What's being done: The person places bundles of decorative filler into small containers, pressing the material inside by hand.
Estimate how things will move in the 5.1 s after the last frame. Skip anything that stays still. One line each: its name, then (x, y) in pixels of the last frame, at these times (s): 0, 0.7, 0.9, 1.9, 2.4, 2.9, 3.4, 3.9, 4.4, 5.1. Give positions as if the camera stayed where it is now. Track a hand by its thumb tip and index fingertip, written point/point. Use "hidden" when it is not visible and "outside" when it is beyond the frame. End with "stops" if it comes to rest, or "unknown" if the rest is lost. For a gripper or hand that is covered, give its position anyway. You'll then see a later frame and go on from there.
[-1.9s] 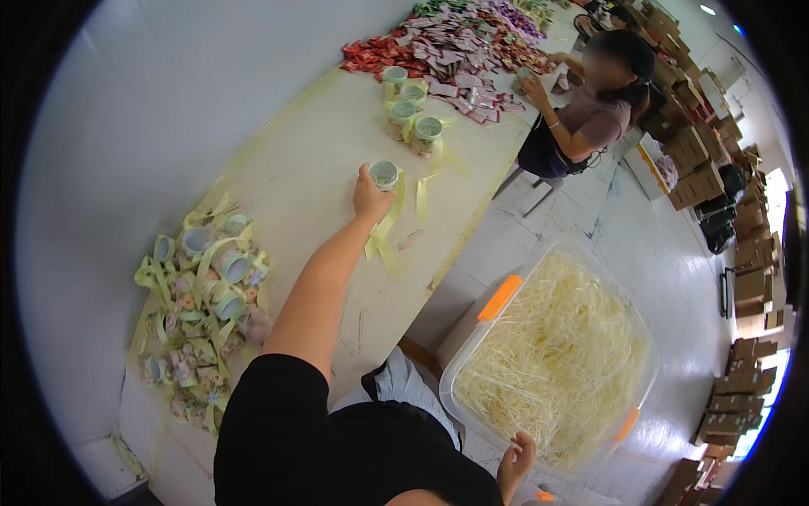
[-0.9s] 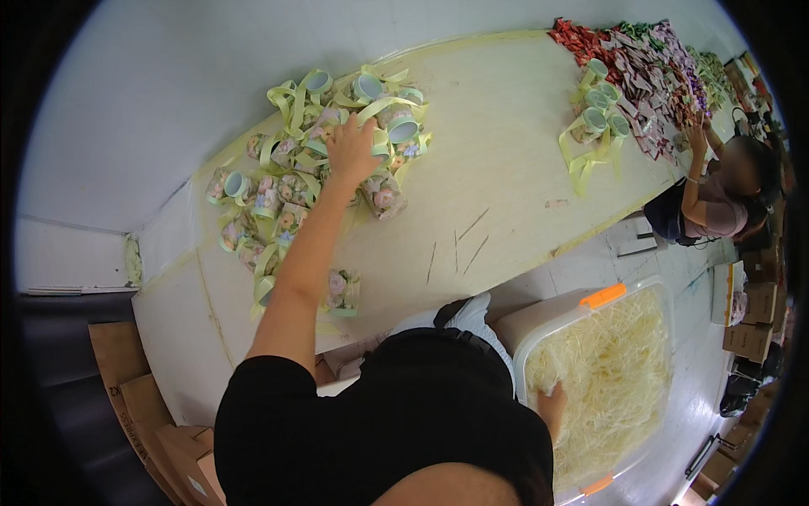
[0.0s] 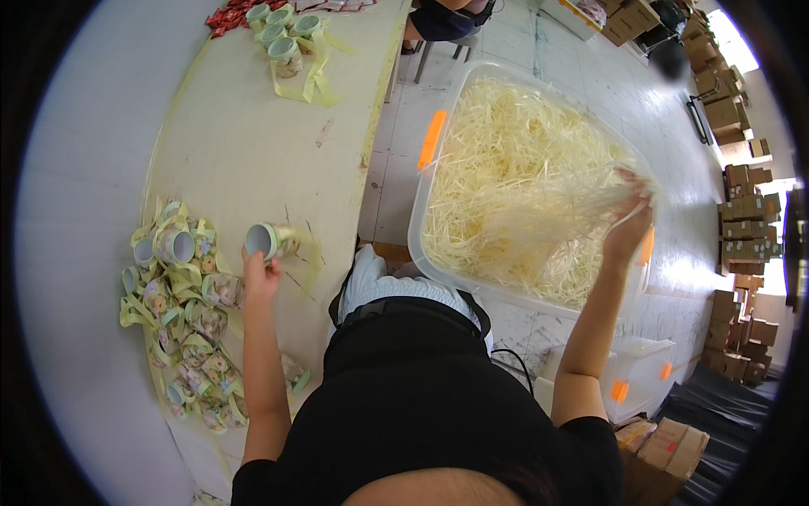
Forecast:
small floral container with yellow ribbon: (271, 242) (274, 217) stops
bundle of shredded paper filler: (609, 202) (672, 204) (728, 223) (594, 247) (481, 214) (467, 249) (482, 235) (497, 220) (488, 221) (462, 218)
left hand: (264, 253)/(260, 234) (267, 279)/(248, 253) (319, 254)/(304, 216) (451, 241)/(465, 221) (489, 224)/(499, 210) (461, 248)/(469, 243) (475, 228)/(484, 216) (474, 251)/(477, 205) (476, 219)/(482, 209) (454, 205)/(460, 203)
right hand: (642, 188)/(630, 173) (715, 197)/(707, 178) (752, 202)/(740, 197) (628, 243)/(626, 235) (492, 220)/(493, 216) (465, 246)/(460, 222) (489, 217)/(469, 206) (519, 210)/(511, 200) (510, 215)/(505, 202) (586, 232)/(577, 226)

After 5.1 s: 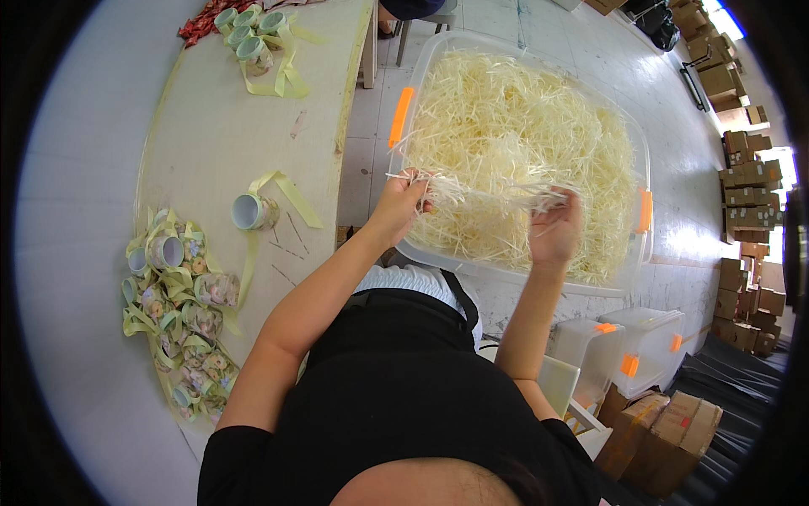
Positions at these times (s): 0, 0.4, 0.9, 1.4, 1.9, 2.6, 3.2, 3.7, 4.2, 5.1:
bundle of shredded paper filler: (437, 192) (436, 184) (448, 197) (474, 182) (402, 177) (413, 177) (421, 177) (380, 184) (394, 184) (374, 191)
left hand: (427, 180)/(434, 177) (431, 174)/(441, 173) (442, 186)/(449, 168) (413, 240)/(416, 198) (412, 175)/(423, 152) (411, 201)/(424, 186) (424, 187)/(424, 153) (368, 157)/(400, 150) (388, 157)/(406, 153) (326, 212)/(338, 201)
right hand: (573, 197)/(563, 192) (578, 204)/(590, 188) (471, 171)/(433, 161) (496, 150)/(482, 147) (408, 179)/(409, 166) (380, 191)/(368, 179) (437, 162)/(408, 154) (391, 176)/(390, 173) (364, 233)/(352, 212) (369, 189)/(360, 172)

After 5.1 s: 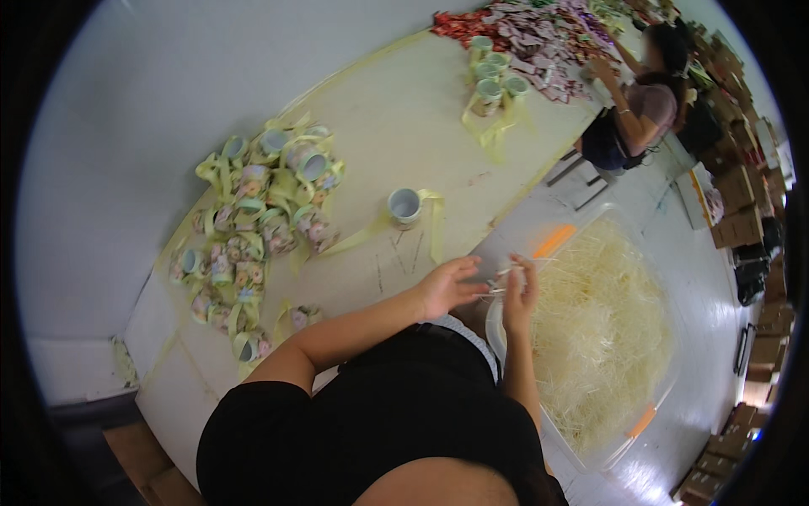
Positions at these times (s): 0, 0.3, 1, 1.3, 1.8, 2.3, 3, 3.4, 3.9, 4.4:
small floral container with yellow ribbon: (404, 207) (400, 208) (495, 262) (502, 265) (510, 275) (511, 296) (489, 265) (430, 176) (482, 113) (493, 113)
bundle of shredded paper filler: (511, 276) (518, 282) (526, 248) (529, 269) (536, 273) (533, 299) (499, 265) (433, 173) (485, 110) (493, 106)
left hand: (466, 260)/(475, 259) (409, 223)/(379, 190) (499, 293)/(508, 234) (497, 295)/(515, 238) (504, 309)/(519, 247) (500, 319)/(523, 272) (485, 292)/(492, 236) (444, 192)/(421, 166) (488, 131)/(472, 121) (312, 179)/(307, 154)
right hand: (509, 272)/(513, 256) (532, 269)/(525, 262) (518, 247)/(536, 229) (526, 279)/(530, 255) (545, 314)/(538, 290) (523, 341)/(512, 315) (557, 333)/(548, 304) (563, 383)/(569, 368) (527, 392)/(529, 382) (545, 345)/(541, 336)

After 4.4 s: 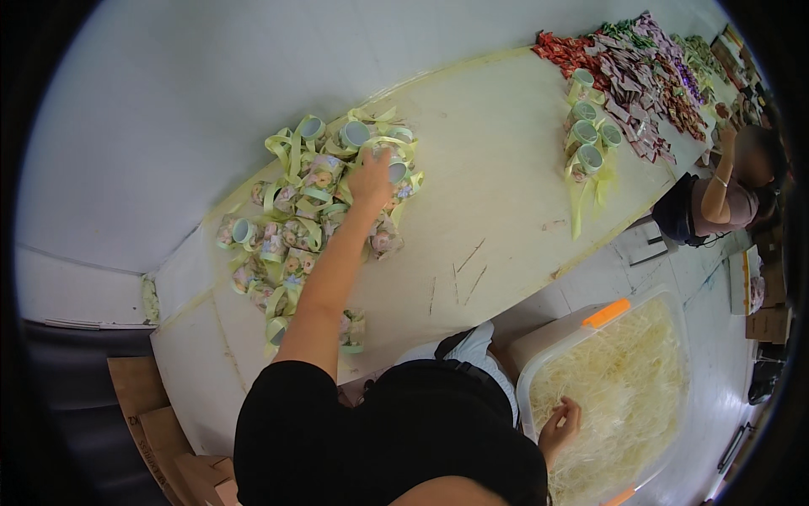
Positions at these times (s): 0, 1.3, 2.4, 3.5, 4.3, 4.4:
small floral container with yellow ribbon: (391, 168) (460, 245) stops
bundle of shredded paper filler: hidden (624, 457) (607, 439) (615, 457) (598, 405) (595, 406)
left hand: (389, 182)/(389, 155) (517, 290)/(527, 268) (588, 431)/(596, 425) (560, 468)/(583, 454) (596, 417)/(599, 416) (593, 417)/(596, 416)
right hand: (563, 409)/(563, 401) (627, 454)/(641, 449) (625, 453)/(627, 446) (629, 473)/(638, 457) (591, 442)/(612, 444) (594, 446)/(616, 449)

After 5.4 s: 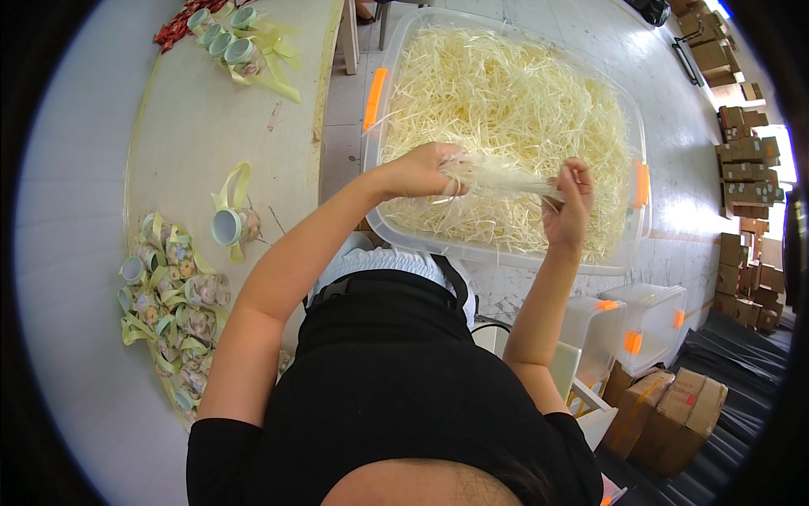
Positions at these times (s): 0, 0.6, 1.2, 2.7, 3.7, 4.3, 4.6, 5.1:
bundle of shredded paper filler: (478, 175) (451, 175) (426, 136) (405, 122) (414, 164) (414, 179) (418, 194) (412, 149)
left hand: (461, 195)/(471, 169) (466, 138)/(469, 160) (445, 119)/(436, 128) (369, 104)/(415, 96) (403, 129)/(431, 124) (381, 133)/(423, 139) (389, 134)/(415, 150) (398, 141)/(427, 131)
right hand: (561, 169)/(564, 163) (524, 154)/(527, 143) (577, 177)/(587, 166) (409, 134)/(409, 110) (416, 157)/(410, 143) (412, 143)/(396, 157) (402, 160)/(380, 170) (407, 151)/(408, 136)

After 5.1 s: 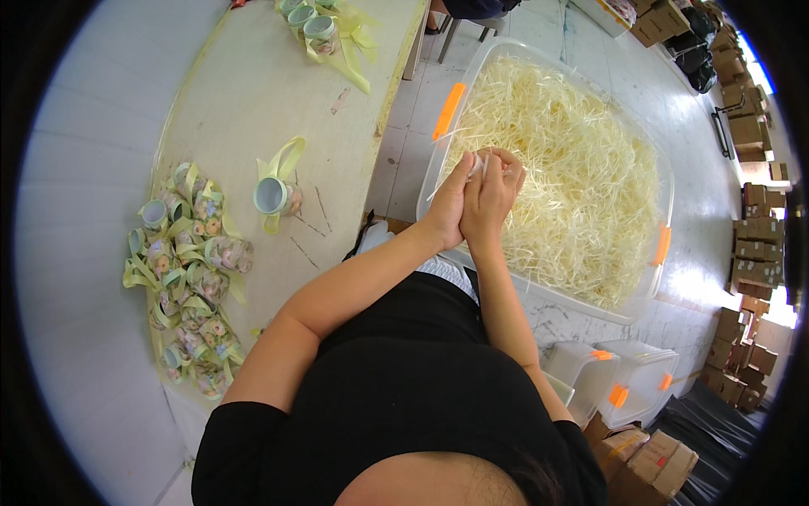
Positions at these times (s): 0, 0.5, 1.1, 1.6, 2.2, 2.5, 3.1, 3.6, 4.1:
small floral container with yellow ribbon: (277, 196) (277, 196) (277, 196) (283, 190) (380, 191) (387, 194) (393, 199) (389, 193) (362, 157)
bundle of shredded paper filler: (480, 167) (468, 174) (396, 207) (442, 180) (374, 199) (382, 192) (388, 200) (389, 194) (361, 154)
left hand: (471, 157)/(496, 155) (470, 157)/(482, 159) (375, 191)/(403, 194) (305, 198)/(268, 183) (392, 217)/(374, 157) (390, 227)/(369, 165) (401, 231)/(378, 171) (398, 227)/(374, 165) (380, 195)/(357, 131)
right hand: (476, 169)/(480, 155) (448, 218)/(463, 173) (395, 193)/(391, 185) (442, 153)/(441, 158) (370, 207)/(371, 190) (436, 210)/(414, 192) (438, 243)/(405, 224) (429, 233)/(402, 214) (461, 167)/(398, 148)

